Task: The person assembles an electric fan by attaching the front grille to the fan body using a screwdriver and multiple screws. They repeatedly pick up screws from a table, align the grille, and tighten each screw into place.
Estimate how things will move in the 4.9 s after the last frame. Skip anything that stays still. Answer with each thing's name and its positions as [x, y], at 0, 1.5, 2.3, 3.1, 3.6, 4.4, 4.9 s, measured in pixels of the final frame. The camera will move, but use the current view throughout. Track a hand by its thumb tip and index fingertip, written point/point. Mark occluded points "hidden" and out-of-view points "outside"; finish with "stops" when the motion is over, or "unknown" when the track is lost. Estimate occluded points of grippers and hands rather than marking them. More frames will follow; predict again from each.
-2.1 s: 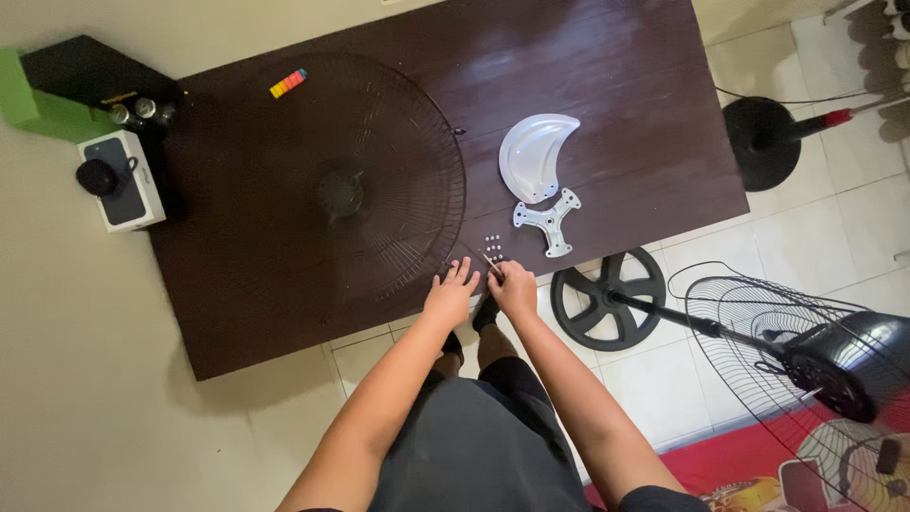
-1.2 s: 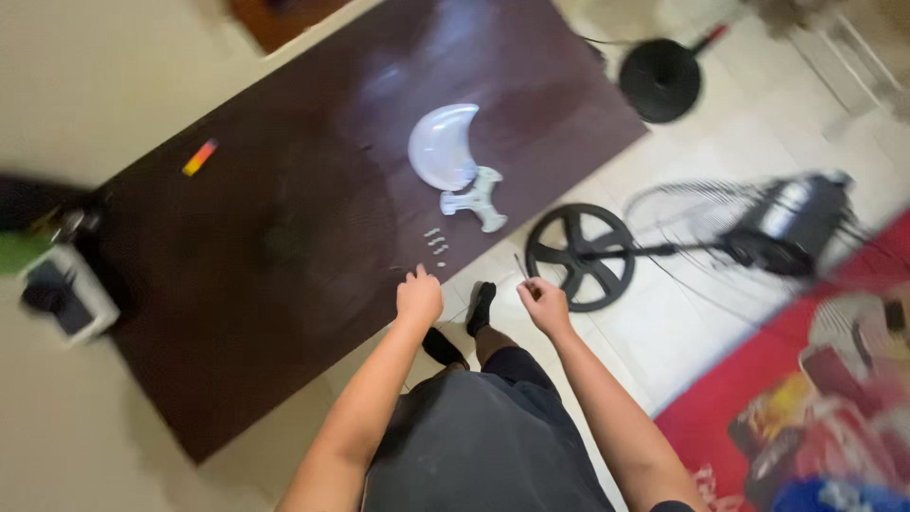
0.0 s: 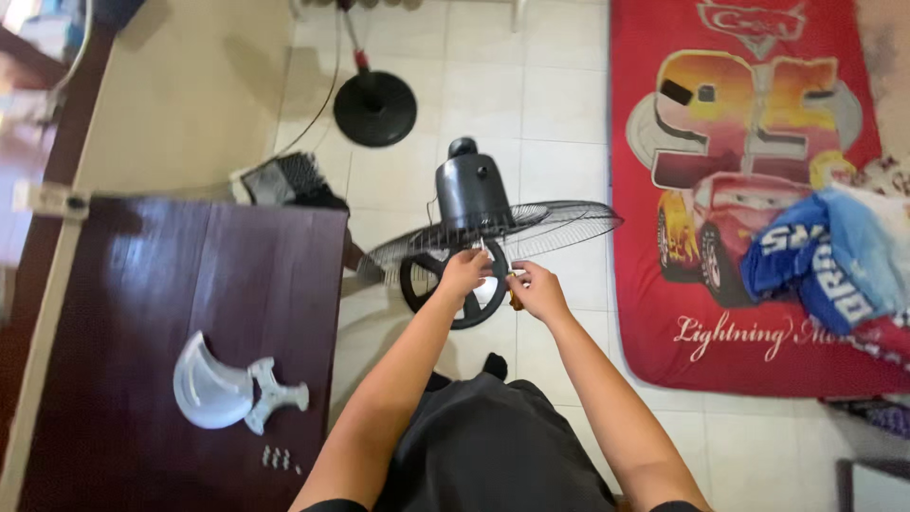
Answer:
yellow-handled screwdriver: [512, 287] [512, 256] [511, 253] [498, 269] [503, 261] [497, 269] [502, 271]
left hand: [484, 254]/[488, 256] [488, 251]/[488, 248] [481, 251]/[479, 245] [471, 254]/[467, 249] [473, 255]/[471, 249] [472, 233]/[487, 236] [477, 232]/[489, 233]
right hand: [508, 277]/[512, 265] [507, 255]/[500, 256] [513, 250]/[505, 269] [500, 266]/[493, 271] [495, 263]/[505, 268] [491, 273]/[490, 278] [507, 265]/[492, 277]

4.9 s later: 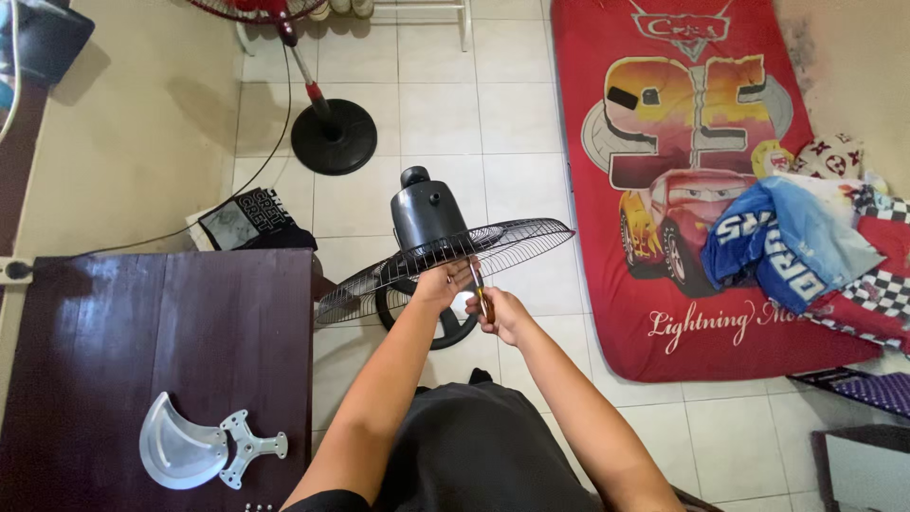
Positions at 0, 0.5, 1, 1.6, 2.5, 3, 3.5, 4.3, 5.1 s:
right hand: [487, 290]/[473, 302] [482, 297]/[490, 298] [489, 297]/[481, 304] [484, 294]/[481, 304] [492, 295]/[481, 305] [479, 295]/[485, 300] [485, 297]/[480, 303] [494, 294]/[482, 303] [487, 298]/[495, 299]

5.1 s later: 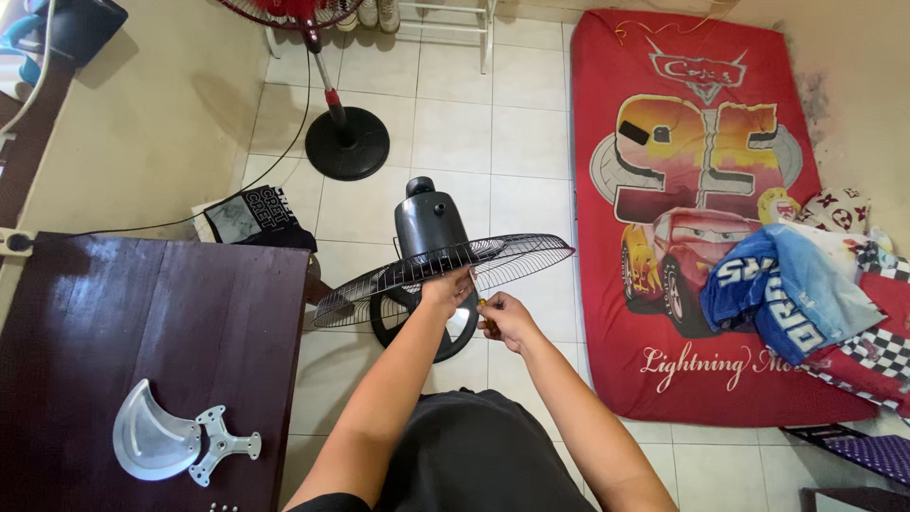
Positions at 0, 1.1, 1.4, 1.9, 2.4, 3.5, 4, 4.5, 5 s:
yellow-handled screwdriver: [481, 302] [482, 326] [484, 332] [379, 417] outside [204, 496] [204, 502] [271, 422] [394, 343]
small metal screw: hidden [463, 305] [439, 335] [371, 422] outside hidden hidden hidden hidden
left hand: [466, 269]/[467, 268] [455, 294]/[460, 295] [429, 337]/[433, 335] [373, 428]/[376, 417] outside outside outside [238, 507]/[233, 511] [297, 387]/[282, 376]
right hand: [478, 308]/[487, 310] [479, 337]/[485, 338] [470, 344]/[478, 347] [368, 436]/[382, 427] outside [208, 501]/[208, 493] [203, 508]/[206, 500] [267, 434]/[272, 426] [391, 350]/[388, 343]

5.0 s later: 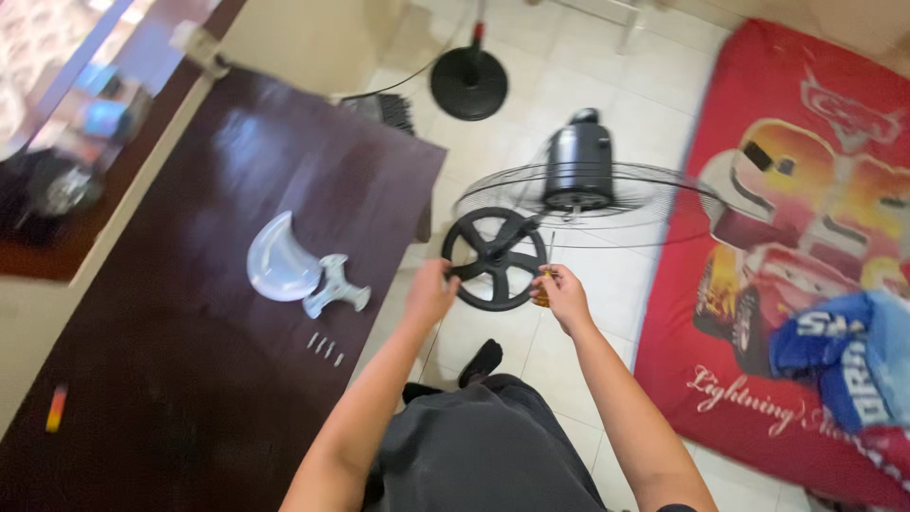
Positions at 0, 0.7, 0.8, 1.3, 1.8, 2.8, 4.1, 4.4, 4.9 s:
yellow-handled screwdriver: [547, 273] [542, 246] [542, 243] [543, 239] [543, 238] [540, 237] [551, 232] [549, 233] [540, 243]
left hand: [457, 279]/[446, 264] [475, 194]/[486, 169] [468, 193]/[488, 171] [466, 193]/[490, 173] [468, 191]/[490, 172] [471, 193]/[493, 174] [476, 197]/[494, 180] [472, 197]/[492, 181] [462, 190]/[482, 173]
right hand: [544, 278]/[540, 271] [541, 249]/[541, 242] [540, 246]/[542, 238] [541, 240]/[544, 232] [541, 239]/[543, 231] [531, 238]/[544, 229] [549, 229]/[547, 246] [542, 229]/[549, 240] [540, 236]/[531, 243]

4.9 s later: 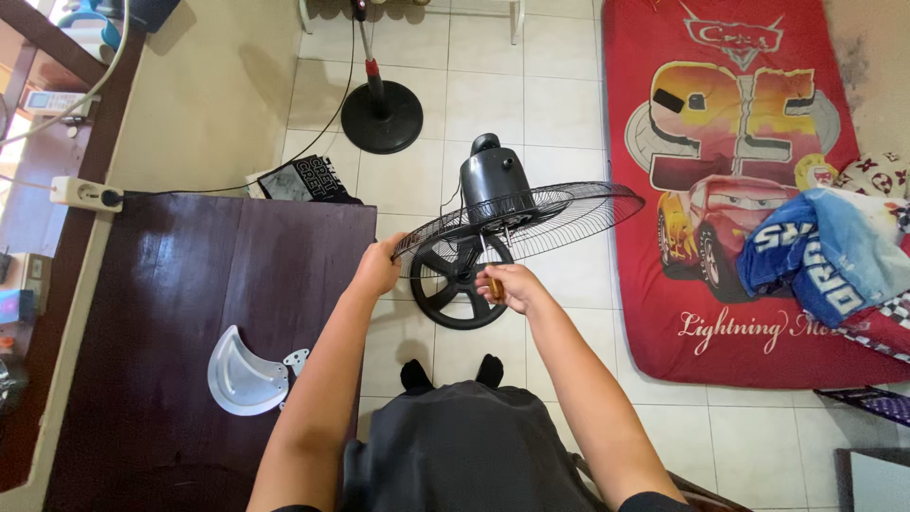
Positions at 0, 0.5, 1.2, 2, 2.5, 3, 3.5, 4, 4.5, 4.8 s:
yellow-handled screwdriver: [491, 273] [488, 263] [485, 260] [473, 265] stops
left hand: [395, 258]/[408, 234] [396, 260]/[409, 235] [397, 249]/[383, 231] [472, 241]/[476, 245] [477, 244]/[479, 246] [482, 253]/[470, 252] [478, 247]/[476, 251] [462, 233]/[479, 234] stops
right hand: [488, 267]/[483, 276] [488, 259]/[482, 278] [484, 258]/[488, 266] [475, 264]/[471, 267] [480, 262]/[462, 266] stops

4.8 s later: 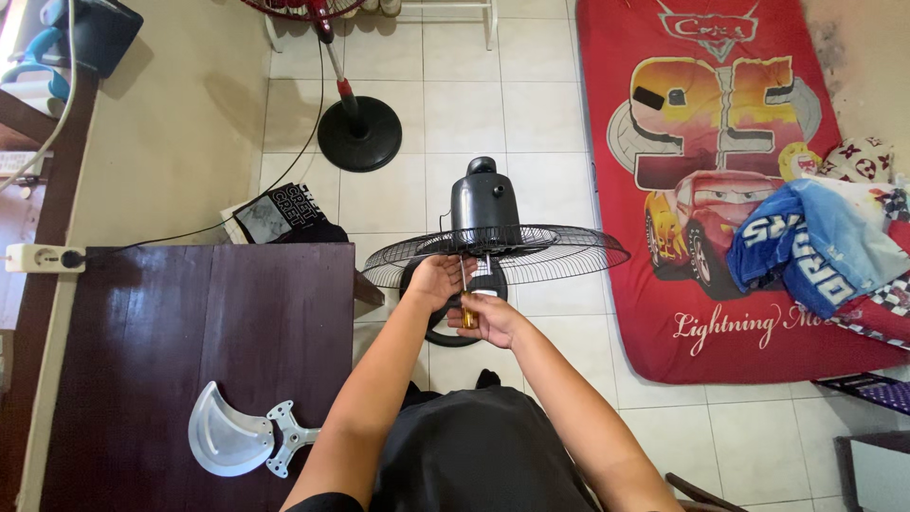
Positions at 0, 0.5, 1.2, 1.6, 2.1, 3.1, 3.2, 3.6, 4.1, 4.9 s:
yellow-handled screwdriver: [465, 296] [461, 296] [460, 299] [462, 298] [467, 301] [367, 445] [353, 466] outside [268, 510] [266, 504]
small metal screw: hidden hidden hidden hidden [458, 269] [372, 435] [359, 456] [308, 509] hidden hidden
left hand: [446, 257]/[464, 258] [444, 256]/[464, 257] [456, 257]/[465, 257] [459, 255]/[463, 256] [458, 269]/[462, 265] [376, 442]/[374, 439] [363, 462]/[362, 457] outside/[315, 506] outside outside
right hand: [465, 297]/[458, 301] [463, 301]/[460, 301] [461, 299]/[459, 302] [458, 300]/[458, 305] [463, 311]/[463, 313] [368, 453]/[359, 452] [353, 474]/[345, 474] outside outside [268, 507]/[260, 508]

